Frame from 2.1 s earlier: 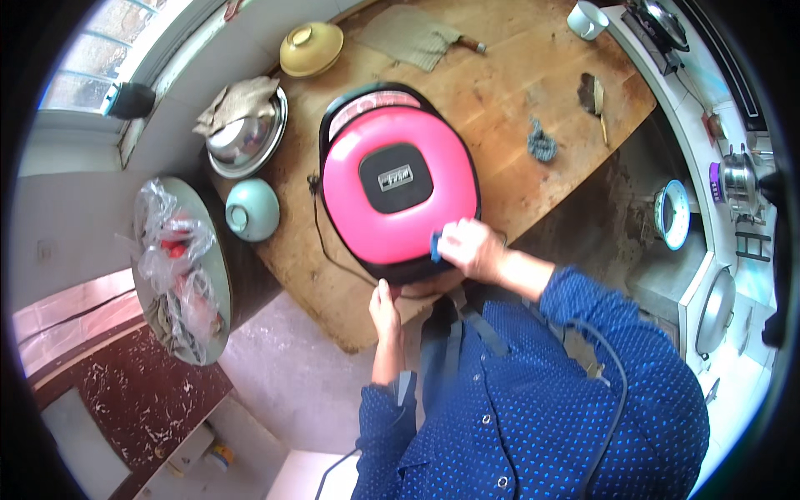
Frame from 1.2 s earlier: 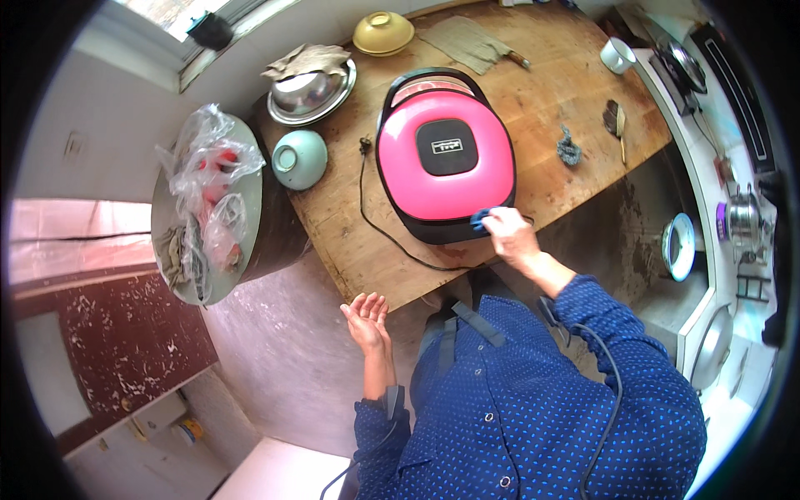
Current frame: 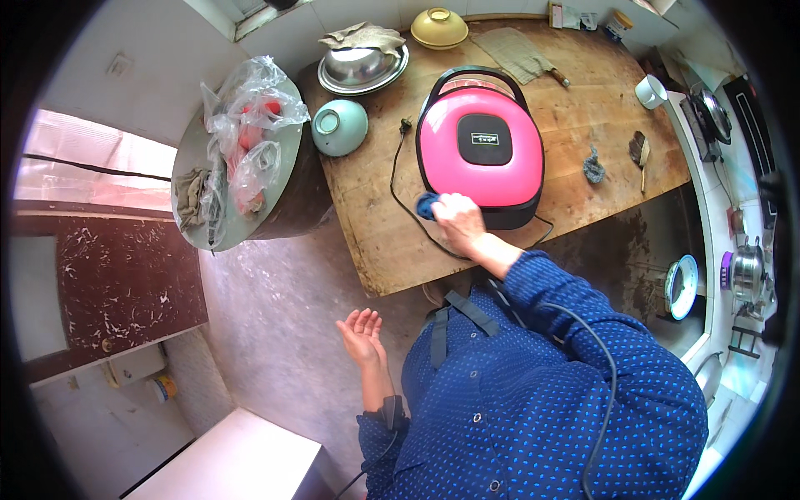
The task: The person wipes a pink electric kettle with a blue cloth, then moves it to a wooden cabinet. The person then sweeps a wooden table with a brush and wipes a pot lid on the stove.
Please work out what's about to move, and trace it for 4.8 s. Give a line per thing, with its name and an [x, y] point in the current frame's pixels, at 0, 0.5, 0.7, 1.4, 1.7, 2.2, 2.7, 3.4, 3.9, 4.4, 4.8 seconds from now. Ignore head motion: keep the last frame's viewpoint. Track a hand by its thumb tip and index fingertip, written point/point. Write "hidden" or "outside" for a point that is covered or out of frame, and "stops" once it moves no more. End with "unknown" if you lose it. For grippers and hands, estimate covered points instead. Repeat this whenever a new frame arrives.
blue cloth: [428, 206] [511, 219] [540, 202] [557, 143] [527, 139] [525, 129] [515, 136] [539, 171] [540, 144] [524, 130] [521, 104]
left hand: [335, 323]/[356, 312] [335, 278]/[374, 246] [383, 224]/[418, 203] [571, 176]/[553, 156] [514, 116]/[498, 86] [479, 92]/[469, 78] [477, 89]/[462, 78] [475, 95]/[458, 82] stops
right hand: [445, 219]/[443, 215] [522, 226]/[519, 216] [543, 213]/[545, 204] [555, 149]/[553, 141] [531, 146]/[528, 137] [528, 138]/[526, 132] [521, 150]/[516, 144] [535, 183]/[536, 169] [537, 150]/[537, 143] [524, 139]/[525, 135] [521, 108]/[518, 107]

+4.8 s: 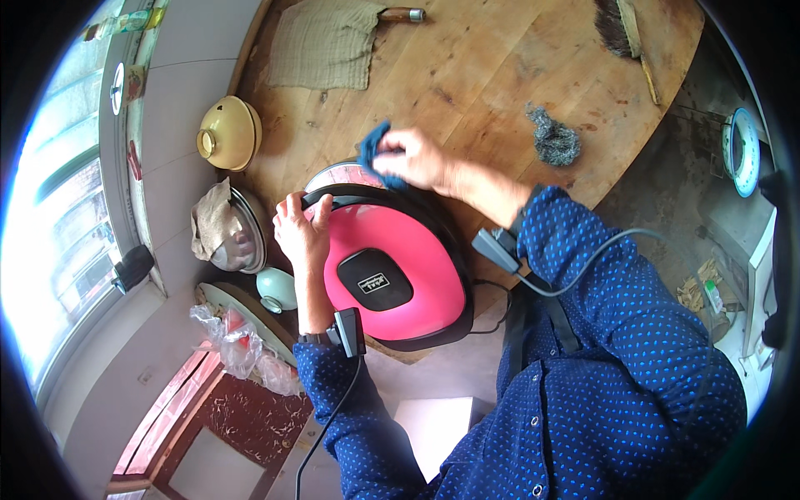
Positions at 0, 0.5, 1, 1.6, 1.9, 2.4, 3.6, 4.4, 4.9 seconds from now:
pink and black electric cooker: [380, 269] [380, 269] [380, 269] [380, 269] [380, 269] [380, 269] [380, 269] [389, 276] [409, 276]
blue cloth: [376, 152] [393, 189] [460, 271] [427, 209] [352, 170] [422, 196] [477, 288] [457, 200] [488, 175]
left hand: [331, 198]/[303, 195] [328, 198]/[301, 197] [329, 202]/[302, 202] [331, 205]/[303, 203] [334, 204]/[304, 203] [349, 210]/[314, 207] [330, 196]/[296, 197] [368, 195]/[330, 190] [459, 215]/[421, 183]
right hand: [380, 161]/[376, 159] [397, 209]/[399, 194] [460, 278]/[464, 266] [424, 206]/[434, 200] [347, 169]/[355, 159] [418, 204]/[420, 188] [475, 304]/[472, 296] [461, 210]/[456, 212] [492, 180]/[487, 181]

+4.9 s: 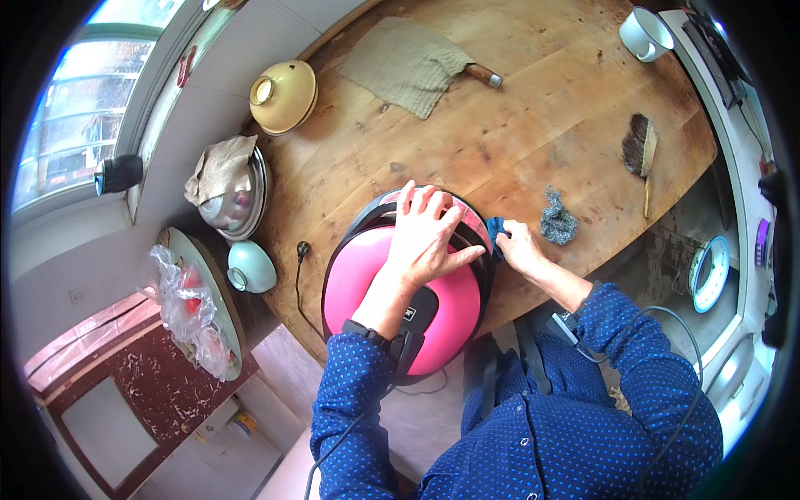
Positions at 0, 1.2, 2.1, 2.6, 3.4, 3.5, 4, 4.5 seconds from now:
pink and black electric cooker: [404, 294] [393, 306] [393, 306] [393, 306] [397, 303] [397, 304] stops
blue cloth: [496, 231] [499, 250] [376, 207] [474, 241] [436, 211] [408, 210] [450, 216] [432, 213]
left hand: [479, 251]/[459, 214] [468, 270]/[424, 249] [487, 274]/[441, 254] [486, 275]/[438, 255] [508, 333]/[495, 301] [506, 336]/[496, 303] stops
right hand: [498, 236]/[493, 236] [500, 268]/[495, 256] [402, 232]/[389, 227] [486, 278]/[477, 264] [450, 224]/[439, 214] [420, 223]/[409, 215] [473, 236]/[465, 227] [444, 229]/[435, 212]

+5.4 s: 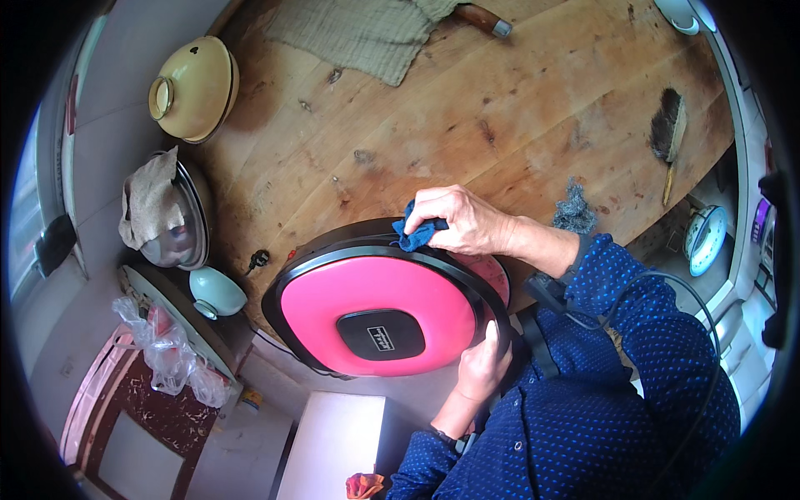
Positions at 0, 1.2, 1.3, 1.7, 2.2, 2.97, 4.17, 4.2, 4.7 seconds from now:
pink and black electric cooker: [381, 312] [382, 314] [382, 313] [379, 315] [379, 313] [379, 292] [388, 301] [388, 301] [393, 317]
blue cloth: [416, 229] [421, 224] [436, 222] [365, 230] [524, 307] [477, 266] [426, 260] [425, 255] [419, 246]
left hand: [507, 343]/[494, 317] [507, 342]/[495, 315] [507, 343]/[495, 316] [505, 342]/[492, 315] [505, 340]/[487, 311] [450, 352]/[459, 342] [455, 356]/[433, 345] [456, 358]/[432, 346] [461, 376]/[435, 360]
right hand: [432, 241]/[424, 232] [450, 247]/[436, 238] [462, 248]/[448, 242] [390, 246]/[375, 238] [539, 302]/[519, 299] [492, 279]/[480, 263] [429, 248]/[414, 248] [428, 249]/[418, 249] [435, 259]/[432, 257]

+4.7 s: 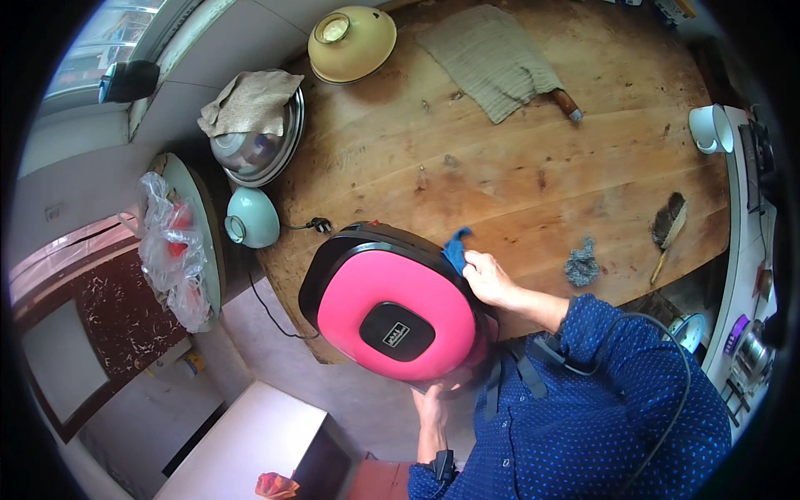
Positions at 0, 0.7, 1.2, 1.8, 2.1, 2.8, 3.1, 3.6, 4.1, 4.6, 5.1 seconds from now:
pink and black electric cooker: [396, 315] [398, 322] [400, 325] [405, 325] [406, 324] [420, 308] [422, 302] [412, 300] stops
blue cloth: [456, 251] [460, 258] [433, 246] [392, 225] [346, 221] [309, 265] [295, 283] [387, 257] [343, 324] [471, 303] [473, 309]
left hand: [442, 386]/[421, 366] [441, 387]/[423, 367] [440, 389]/[422, 369] [442, 390]/[423, 369] [445, 387]/[423, 367] [452, 378]/[425, 363] [454, 373]/[424, 360] [443, 370]/[428, 353] [447, 368]/[426, 350] [443, 368]/[425, 351] [440, 364]/[429, 348]
right hand: [465, 265]/[462, 265] [478, 278]/[457, 262] [445, 269]/[433, 252] [399, 243]/[392, 234] [343, 248]/[345, 241] [306, 270]/[325, 260] [319, 282]/[308, 286] [387, 246]/[361, 233] [367, 325]/[352, 328] [466, 346]/[457, 343] [488, 318]/[485, 317]

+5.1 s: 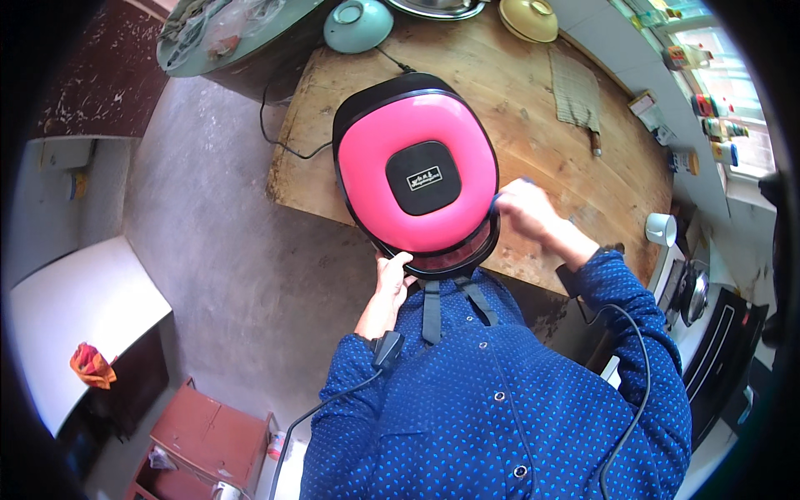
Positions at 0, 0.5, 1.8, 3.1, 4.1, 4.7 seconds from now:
blue cloth: [498, 200] [488, 218] [473, 241] [487, 225] [481, 210] hidden
left hand: [409, 255]/[395, 240] [403, 254]/[391, 233] [397, 235]/[381, 229] [377, 238]/[382, 235] stops
right hand: [505, 214]/[504, 212] [482, 255]/[475, 248] [447, 279]/[443, 272] [498, 234]/[499, 229] [496, 233]/[493, 226] [497, 220]/[498, 216]

